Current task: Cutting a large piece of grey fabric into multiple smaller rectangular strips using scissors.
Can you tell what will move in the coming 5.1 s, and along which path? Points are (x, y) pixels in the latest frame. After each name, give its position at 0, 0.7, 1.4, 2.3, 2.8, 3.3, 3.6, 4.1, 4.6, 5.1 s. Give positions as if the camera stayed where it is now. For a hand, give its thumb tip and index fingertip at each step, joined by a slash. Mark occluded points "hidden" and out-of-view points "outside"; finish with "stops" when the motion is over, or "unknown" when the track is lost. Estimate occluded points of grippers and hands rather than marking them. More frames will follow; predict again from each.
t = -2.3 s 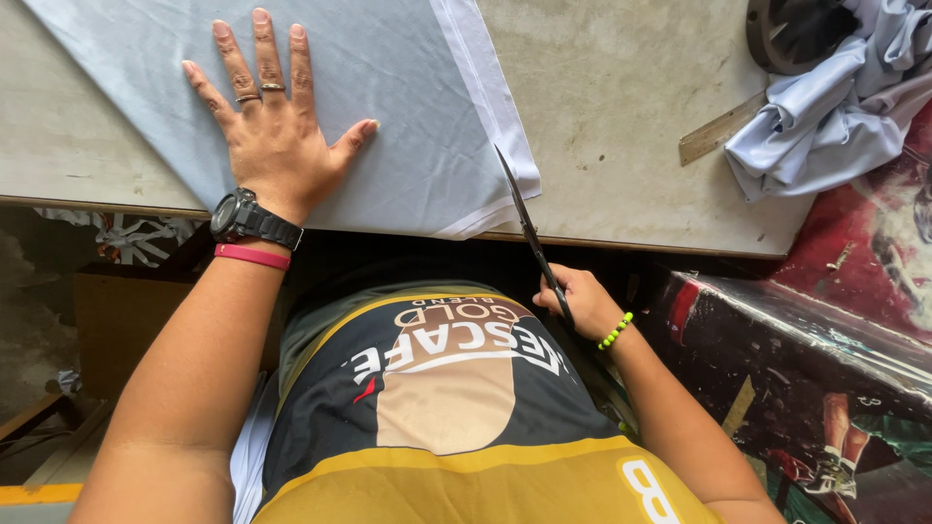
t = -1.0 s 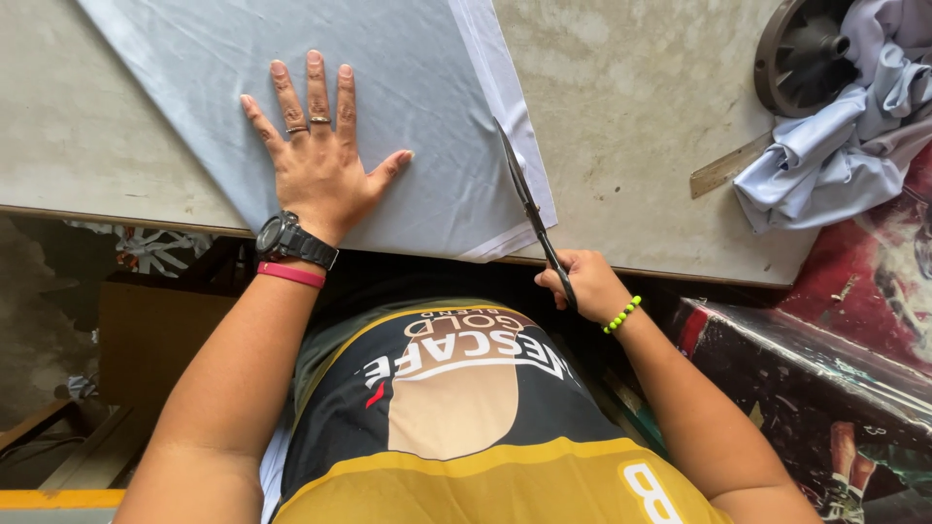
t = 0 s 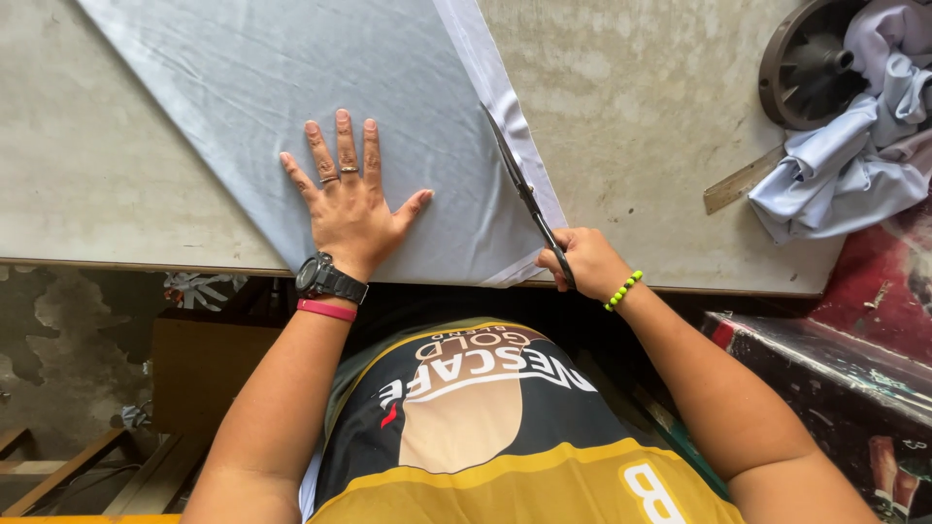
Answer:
black-handled scissors: (529, 196) (509, 151) (482, 99) (465, 56) (455, 33) outside outside outside stops
left hand: (435, 193)/(370, 124) (430, 195)/(370, 122) (428, 195)/(369, 121) (427, 194)/(368, 120) (426, 193)/(367, 118) (418, 182)/(349, 108) (267, 10)/outside outside outside outside
right hand: (541, 261)/(561, 272) (518, 223)/(533, 233) (493, 173)/(509, 187) (478, 128)/(491, 144) (467, 105)/(480, 120) (447, 73)/(466, 91) (443, 66)/(458, 75) (435, 59)/(450, 73) (430, 64)/(440, 83) (435, 57)/(448, 78)

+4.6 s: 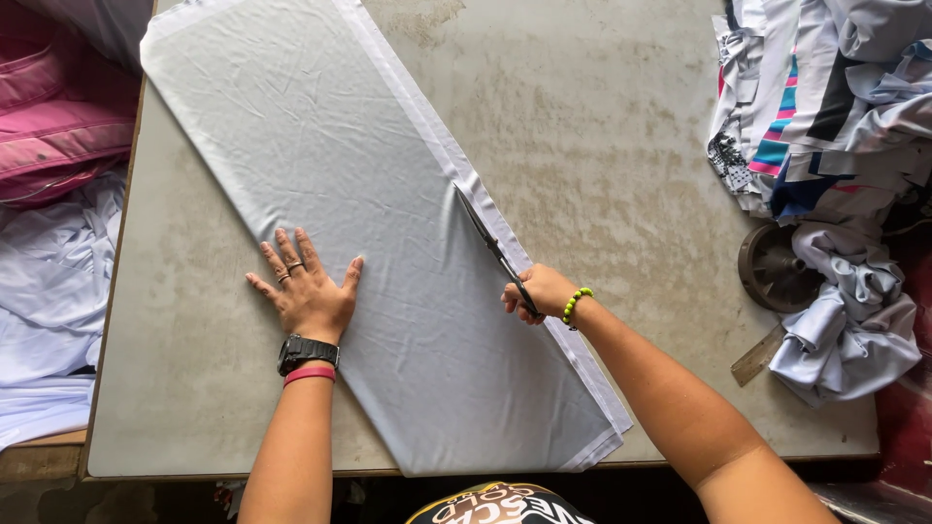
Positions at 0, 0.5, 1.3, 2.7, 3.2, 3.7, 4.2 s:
black-handled scissors: (497, 250) (498, 249) (485, 232) (460, 187) (463, 194) (462, 191) (444, 171)
right hand: (505, 299)/(511, 309) (509, 295)/(518, 306) (497, 279)/(507, 290) (469, 227)/(482, 239) (476, 239)/(488, 252) (473, 233)/(486, 248) (456, 213)/(467, 229)

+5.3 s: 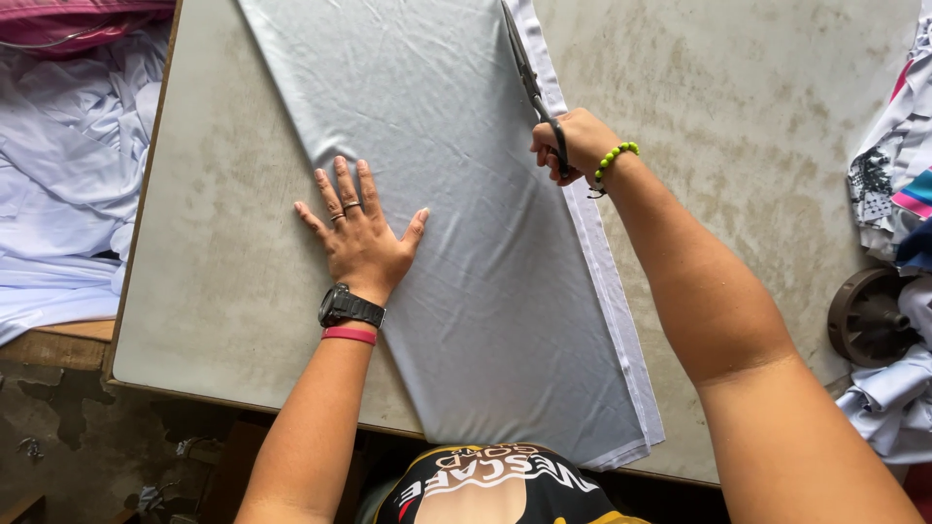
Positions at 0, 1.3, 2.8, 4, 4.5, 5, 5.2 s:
black-handled scissors: (533, 90) (517, 28) outside outside outside outside (640, 83)
right hand: (530, 141)/(537, 157) (511, 72)/(518, 93) (497, 18)/(499, 26) outside unknown

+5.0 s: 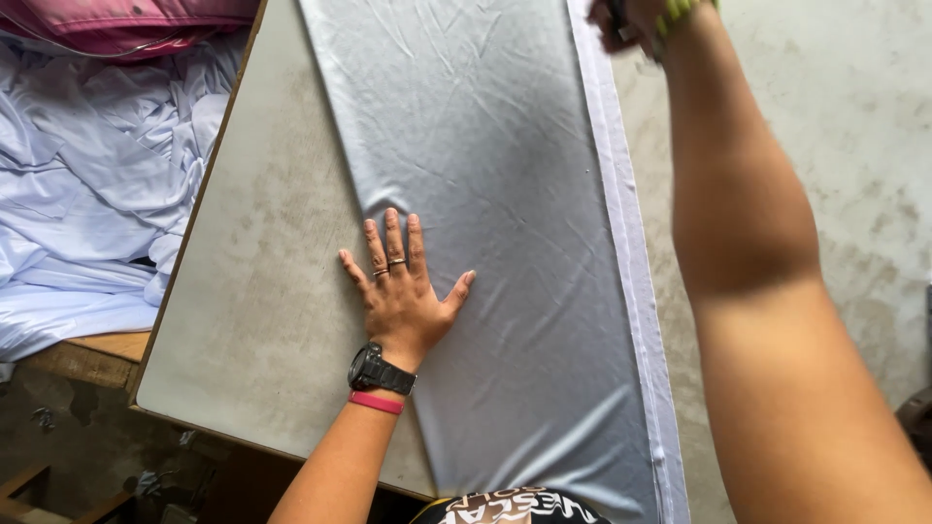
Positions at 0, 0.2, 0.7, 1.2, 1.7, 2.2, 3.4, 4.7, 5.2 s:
grey fabric panel: (488, 240) (488, 240) (488, 240) (488, 240) (495, 243) (502, 241) (482, 330) (482, 330) (528, 343)
black-handled scissors: (617, 17) (712, 169) (738, 291) (738, 291) (738, 291) (738, 291) (752, 288) (803, 334) (803, 334)
narrow white fabric edge strip: (629, 247) (629, 247) (648, 315) outside outside hidden hidden hidden hidden
left hand: (473, 279)/(413, 218) (475, 282)/(417, 223) (502, 354)/(456, 296) outside outside outside (416, 397)/(365, 354) (433, 424)/(381, 366) unknown
right hand: (600, 35)/(610, 41) (673, 218)/(691, 246) (647, 322)/(640, 311) outside (638, 515)/(664, 481) (635, 516)/(674, 503) (707, 289)/(734, 285) outside outside

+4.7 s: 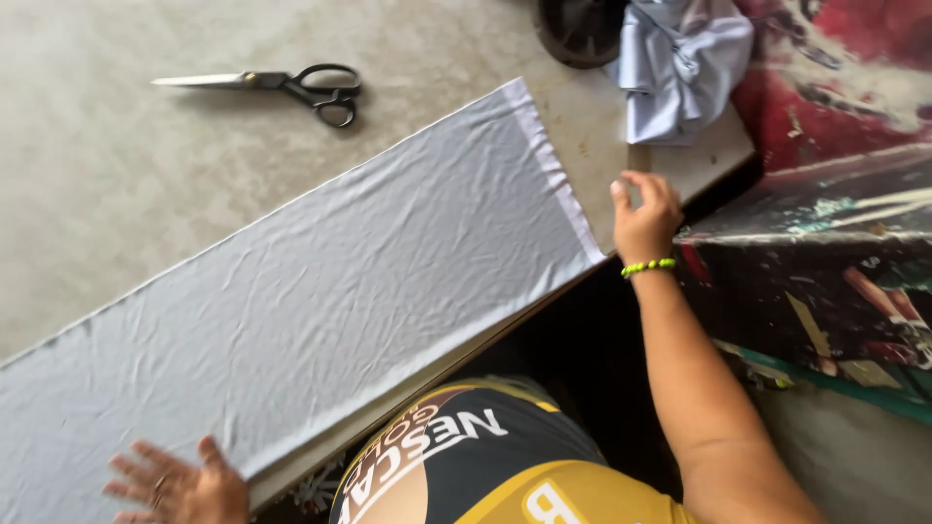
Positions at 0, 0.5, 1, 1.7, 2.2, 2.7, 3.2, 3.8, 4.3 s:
grey fabric panel: (299, 320) (326, 292) (294, 318) (352, 273) (305, 306) (318, 313) (336, 339) (350, 330) (352, 325)
right hand: (618, 185)/(624, 176) (583, 232)/(591, 221) (487, 204)/(513, 149) (605, 212)/(618, 210) (609, 228)/(633, 216) (625, 237)/(618, 225) (648, 197)/(643, 185) (618, 130)/(619, 123) (608, 110)/(610, 106)

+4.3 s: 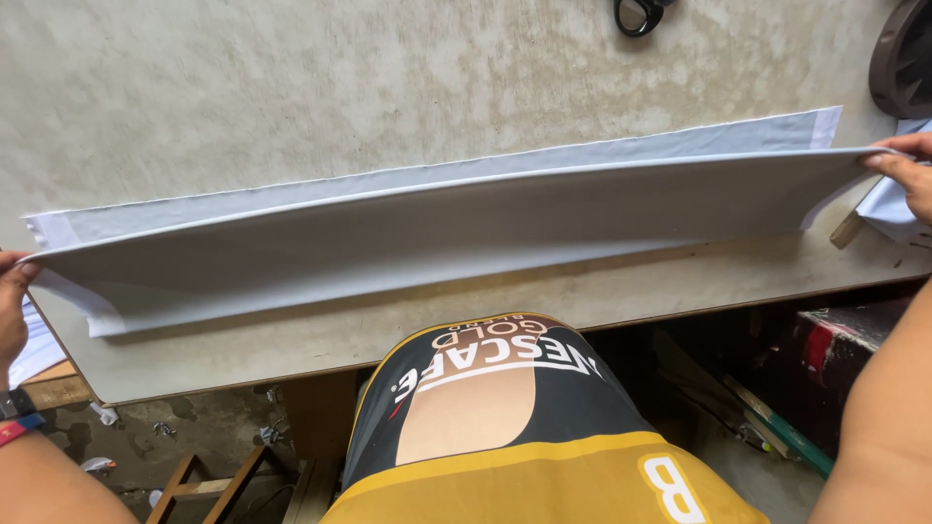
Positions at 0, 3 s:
grey fabric panel: (451, 218) (466, 191)
left hand: (28, 255)/(36, 250) (56, 186)/(49, 188)
right hand: (869, 150)/(870, 146) (842, 78)/(852, 78)

